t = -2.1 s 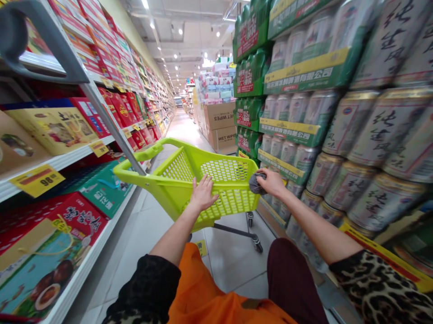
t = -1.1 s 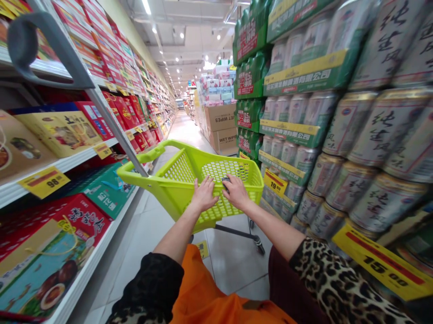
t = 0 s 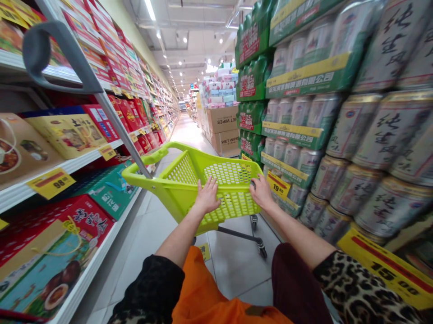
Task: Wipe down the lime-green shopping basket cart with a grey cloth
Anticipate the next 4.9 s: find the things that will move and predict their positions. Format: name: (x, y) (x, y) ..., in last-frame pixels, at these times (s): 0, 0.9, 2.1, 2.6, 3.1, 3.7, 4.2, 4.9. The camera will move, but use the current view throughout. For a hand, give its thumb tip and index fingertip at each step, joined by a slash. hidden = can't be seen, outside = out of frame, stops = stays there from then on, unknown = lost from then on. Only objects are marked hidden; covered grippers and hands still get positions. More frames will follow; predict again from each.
grey cloth: (253, 184) hidden (187, 185) (205, 187) (166, 190) (175, 220) (163, 205) (160, 201)
left hand: (220, 200)/(220, 186) (235, 191)/(236, 176) (186, 190)/(189, 179) (204, 194)/(208, 184) (165, 198)/(159, 184) (176, 224)/(186, 218) (165, 241)/(156, 235) (166, 232)/(157, 217)
right hand: (252, 184)/(251, 180) (231, 179)/(231, 169) (239, 195)/(239, 184) (240, 196)/(239, 184) (238, 197)/(239, 184) (180, 220)/(169, 214) (171, 217)/(166, 218) (165, 216)/(161, 215)

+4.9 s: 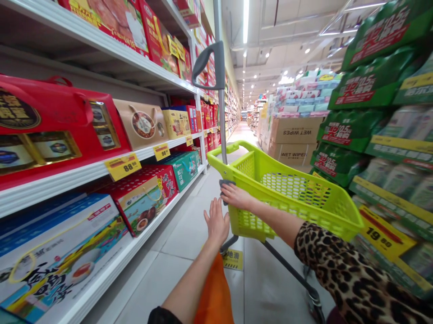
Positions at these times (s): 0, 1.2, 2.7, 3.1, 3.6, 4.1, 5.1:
grey cloth: (225, 186) (243, 211) (253, 214) (254, 222) (252, 212) (262, 207) (279, 227)
left hand: (225, 215)/(221, 199) (237, 202)/(242, 199) (252, 215)/(253, 214) (249, 214)/(255, 215) (242, 231)/(236, 217) (257, 241)/(255, 221) (275, 248)/(269, 224)
right hand: (226, 201)/(222, 199) (248, 209)/(237, 203) (255, 216)/(245, 211) (258, 226)/(247, 217) (256, 220)/(249, 216) (268, 214)/(257, 208) (286, 235)/(274, 227)

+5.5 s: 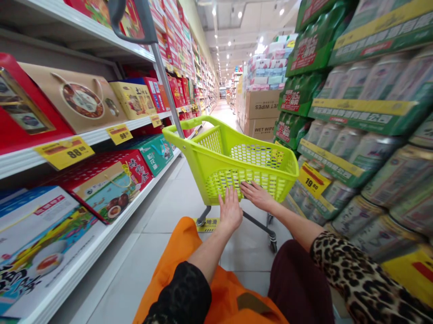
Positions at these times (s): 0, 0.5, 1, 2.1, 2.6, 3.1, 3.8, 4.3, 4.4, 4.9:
grey cloth: (245, 189) (251, 179) (267, 183) (248, 196) (233, 186) (217, 169) (207, 172) (183, 152) (180, 147) (198, 184)
right hand: (248, 196)/(240, 192) (257, 184)/(246, 179) (272, 189)/(261, 184) (251, 203)/(244, 199) (239, 193)/(230, 189) (222, 177)/(213, 172) (210, 177)/(202, 173) (193, 167)/(182, 162) (185, 157)/(175, 152) (203, 191)/(196, 189)

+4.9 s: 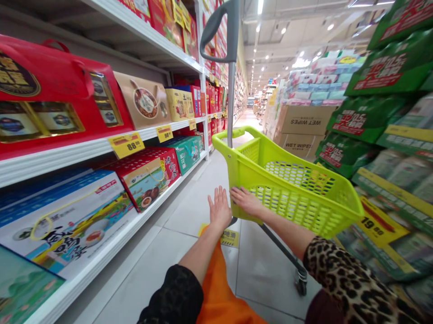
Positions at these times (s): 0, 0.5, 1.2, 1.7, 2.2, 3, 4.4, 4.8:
grey cloth: (235, 194) (252, 199) (272, 209) (293, 207) (317, 200) (326, 218) (283, 205) (272, 185)
left hand: (228, 209)/(225, 190) (243, 213)/(241, 194) (266, 219)/(267, 201) (283, 225)/(286, 205) (299, 233)/(302, 212) (316, 238)/(319, 216) (272, 219)/(272, 199) (263, 207)/(263, 189)
right hand: (239, 203)/(231, 199) (254, 210)/(247, 203) (277, 219)/(268, 213) (299, 219)/(287, 212) (324, 214)/(310, 204) (332, 233)/(318, 224) (287, 217)/(278, 212) (276, 196)/(266, 189)

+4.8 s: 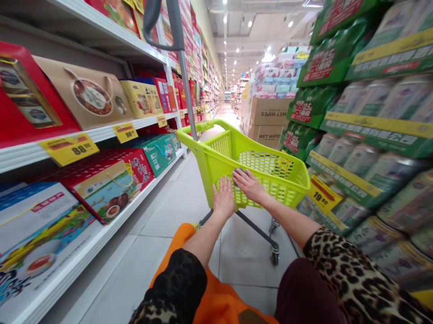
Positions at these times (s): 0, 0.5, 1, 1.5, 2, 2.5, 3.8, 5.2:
grey cloth: (237, 176) (229, 181) (229, 196) (215, 184) (193, 154) (204, 187) (302, 178) (268, 166)
left hand: (230, 198)/(230, 180) (218, 202)/(218, 185) unknown
right hand: (241, 186)/(232, 180) (234, 191)/(225, 186) (230, 204)/(224, 201) (219, 191)/(212, 188) (199, 163)/(190, 160) (209, 190)/(201, 189) (301, 180)/(300, 180) (270, 167)/(267, 164)

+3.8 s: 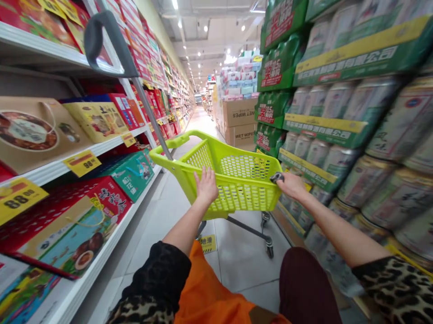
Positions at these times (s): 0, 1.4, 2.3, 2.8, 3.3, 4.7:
grey cloth: (277, 178) (246, 173) (223, 181) (145, 106) (174, 156) (202, 213)
lime-green shopping basket cart: (218, 176) (216, 186) (223, 188) (228, 189) (227, 187) (230, 183)
left hand: (213, 186)/(213, 171) (214, 188)/(217, 173) (185, 183)/(178, 167) (192, 188)/(176, 167) (197, 193)/(184, 172) (167, 203)/(157, 179)
right hand: (276, 180)/(276, 180) (248, 174)/(244, 171) (227, 180)/(219, 174) (152, 113)/(138, 111) (179, 170)/(171, 166) (205, 223)/(202, 222)

